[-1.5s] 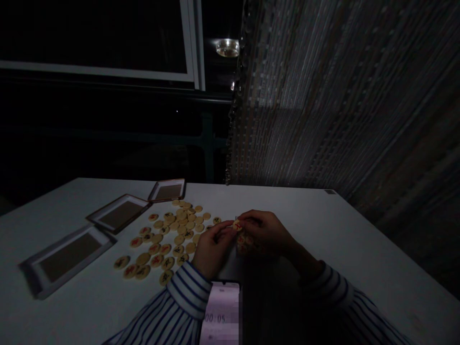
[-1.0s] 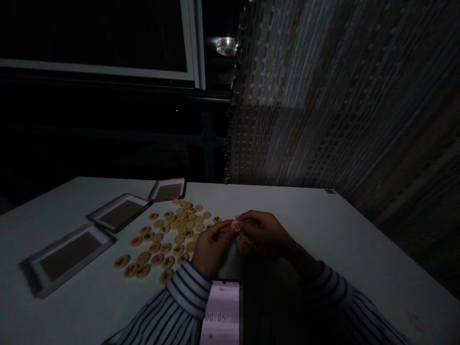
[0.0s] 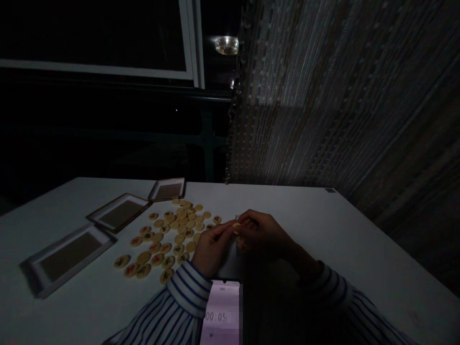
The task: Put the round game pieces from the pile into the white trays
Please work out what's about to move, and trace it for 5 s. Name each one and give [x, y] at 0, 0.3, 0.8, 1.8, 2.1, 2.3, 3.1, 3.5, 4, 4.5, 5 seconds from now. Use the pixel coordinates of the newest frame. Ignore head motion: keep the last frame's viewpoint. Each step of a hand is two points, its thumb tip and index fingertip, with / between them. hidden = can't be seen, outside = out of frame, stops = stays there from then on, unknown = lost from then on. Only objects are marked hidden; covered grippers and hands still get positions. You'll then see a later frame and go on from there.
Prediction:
round wooden game piece with red character: [236, 228] [236, 229] [234, 226] [243, 218] [251, 212] [252, 214] [251, 220] stops
right hand: [237, 228]/[237, 225] [239, 226]/[236, 226] [236, 232]/[231, 224] [246, 224]/[241, 216] [252, 216]/[249, 209] [254, 216]/[251, 210] [251, 220]/[251, 219] [251, 222]/[251, 221] stops

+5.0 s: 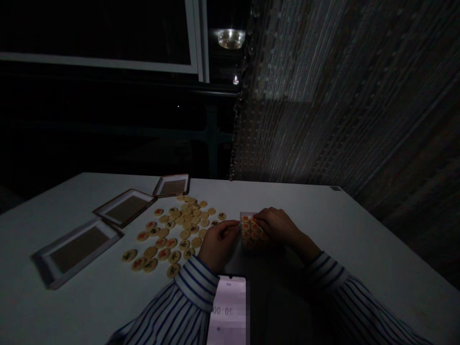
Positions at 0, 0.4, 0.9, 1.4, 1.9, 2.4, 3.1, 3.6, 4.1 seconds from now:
left hand: [240, 227]/[241, 224] [240, 227]/[242, 224] [240, 227]/[241, 223] [238, 226]/[239, 222] [206, 217]/[209, 212] [153, 197]/[157, 194] [149, 209]/[156, 202] [154, 211]/[163, 203] [159, 209]/[166, 204]
right hand: [258, 220]/[254, 220] [257, 220]/[254, 220] [262, 209]/[258, 208] [260, 210]/[255, 208] [247, 213]/[245, 211] [215, 211]/[216, 212] [176, 216]/[177, 213] [173, 213]/[176, 212] [164, 204]/[165, 207]

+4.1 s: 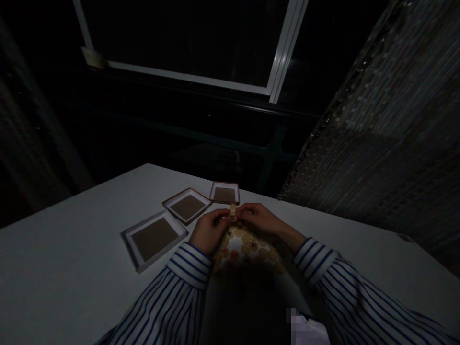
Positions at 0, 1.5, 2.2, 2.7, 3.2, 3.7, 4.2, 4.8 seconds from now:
round wooden game piece with red character: hidden hidden [245, 225] [243, 219] [242, 223] [239, 236] [237, 243] hidden
left hand: [231, 218]/[232, 213] [216, 212]/[217, 210] [232, 223]/[234, 219] [237, 226]/[238, 219] [242, 229]/[243, 219] [240, 237]/[240, 236] [239, 243]/[237, 239] [237, 237]/[238, 229]
right hand: [236, 214]/[235, 217] [226, 214]/[229, 215] [249, 228]/[243, 223] [247, 220]/[244, 220] [245, 218]/[243, 221] [257, 214]/[254, 216] [257, 217]/[254, 217] [246, 214]/[246, 211]

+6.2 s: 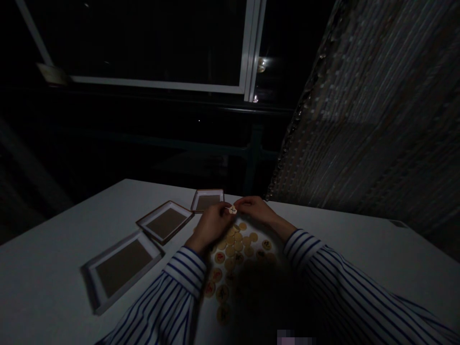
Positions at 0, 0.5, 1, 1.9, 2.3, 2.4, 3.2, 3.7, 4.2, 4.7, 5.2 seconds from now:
round wooden game piece with black character: hidden hidden hidden [234, 225] [237, 219] [237, 218] [246, 218] [254, 222] hidden hidden hidden
left hand: [235, 213]/[234, 208] [230, 210]/[230, 208] [216, 208]/[218, 206] [218, 211]/[221, 211] [224, 213]/[226, 210] [227, 214]/[228, 211] [232, 213]/[231, 213] [207, 204]/[208, 204] [208, 238]/[210, 240] [208, 243]/[206, 249] unknown
right hand: [236, 207]/[233, 208] [232, 215]/[229, 209] [238, 218]/[238, 217] [238, 228]/[233, 226] [240, 219]/[237, 222] [240, 217]/[237, 221] [248, 224]/[244, 218] [255, 226]/[254, 224] [250, 222]/[247, 215] [238, 224]/[234, 219] [231, 223]/[227, 220]

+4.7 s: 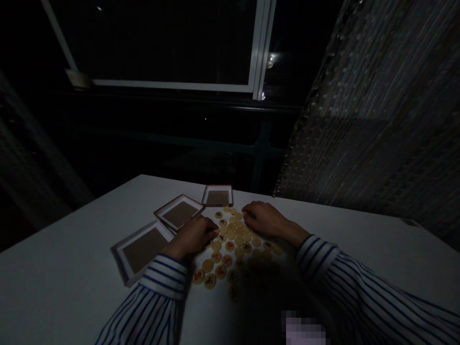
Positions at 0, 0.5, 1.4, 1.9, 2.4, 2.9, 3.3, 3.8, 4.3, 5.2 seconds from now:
round wooden game piece with red character: hidden hidden hidden hidden hidden hidden [221, 228] [221, 215] [221, 218] hidden
right hand: [246, 216]/[243, 212] [240, 215]/[236, 213] [212, 221]/[212, 213] [214, 227]/[216, 224] [220, 223]/[221, 222] unknown

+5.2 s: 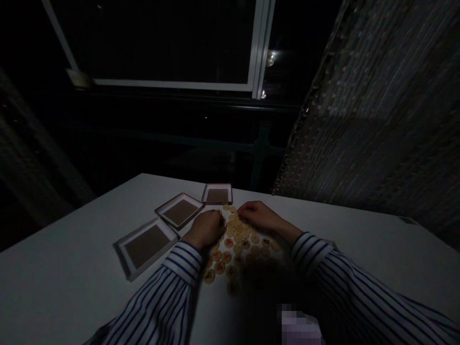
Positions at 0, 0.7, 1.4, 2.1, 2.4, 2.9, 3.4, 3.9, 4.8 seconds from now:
round wooden game piece: hidden hidden [231, 216] [231, 206] [230, 205] [231, 207] hidden hidden hidden
left hand: [224, 226]/[223, 230] [223, 228]/[222, 228] [216, 206]/[219, 205] [222, 205]/[227, 203] [231, 207]/[232, 204] [233, 208]/[233, 207] [232, 215]/[229, 219] [231, 216]/[229, 220] [194, 232]/[198, 226]
right hand: [240, 213]/[237, 216] [243, 213]/[239, 215] [235, 218]/[230, 217] [233, 205]/[230, 207] [234, 202]/[230, 206] [235, 203]/[233, 207] [244, 207]/[241, 209] [248, 209]/[243, 210] [213, 247]/[219, 243]

